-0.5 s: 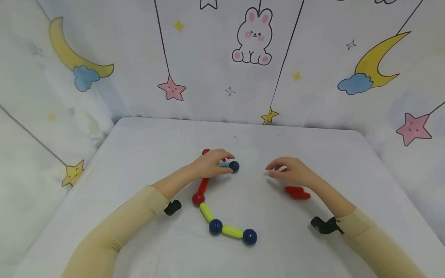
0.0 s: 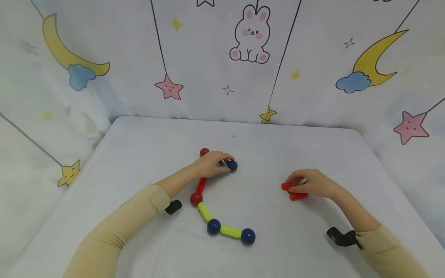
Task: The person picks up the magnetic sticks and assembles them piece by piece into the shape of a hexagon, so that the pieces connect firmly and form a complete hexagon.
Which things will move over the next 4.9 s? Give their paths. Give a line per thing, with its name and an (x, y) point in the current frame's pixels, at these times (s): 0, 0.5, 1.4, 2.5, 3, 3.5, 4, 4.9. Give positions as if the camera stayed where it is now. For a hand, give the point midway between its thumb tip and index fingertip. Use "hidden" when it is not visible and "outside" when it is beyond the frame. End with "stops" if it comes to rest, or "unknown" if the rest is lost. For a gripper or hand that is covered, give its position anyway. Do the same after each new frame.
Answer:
chain of magnetic sticks and balls: (197, 199) (194, 203) (188, 214) (183, 222) stops
red magnetic stick: (289, 186) (251, 170) (231, 169) (221, 170) (221, 170) (223, 170) (223, 170) (227, 170)
red magnetic ball: (204, 152) (204, 152) (204, 152) (207, 153) (229, 156) (238, 166) stops
left hand: (232, 166) (229, 167) (222, 170) (217, 173) (219, 173) (220, 173) (221, 174) (235, 170)
right hand: (290, 187) (252, 172) (234, 171) (207, 154) (228, 158) (238, 167) (237, 168) (272, 179)

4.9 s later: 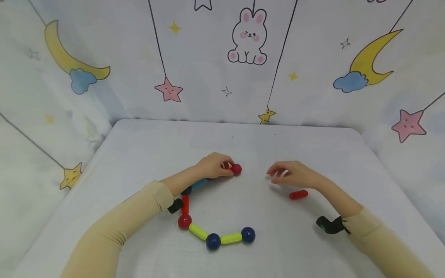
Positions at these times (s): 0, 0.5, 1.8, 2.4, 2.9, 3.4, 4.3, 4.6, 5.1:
chain of magnetic sticks and balls: (184, 222) (185, 222) (187, 221) (189, 203) (194, 174) (195, 173) (200, 172) (207, 172) (210, 170)
red magnetic stick: (227, 170) (227, 170) (232, 172) (233, 165) (243, 157) (241, 167) (242, 169) (249, 163) (251, 161)
red magnetic ball: (236, 169) (237, 168) (241, 169) (246, 164) (256, 160) (250, 177) (251, 175) (258, 170) (259, 168)
red magnetic stick: (298, 195) (294, 191) (251, 168) (252, 163) (260, 170) (242, 188) (245, 189) (252, 185) (254, 183)
left hand: (234, 170) (235, 170) (244, 175) (243, 230) (235, 216) (234, 209) (205, 170) (212, 171) (215, 167)
right hand: (271, 178) (292, 195) (248, 173) (246, 167) (260, 167) (248, 188) (248, 176) (253, 171) (256, 169)

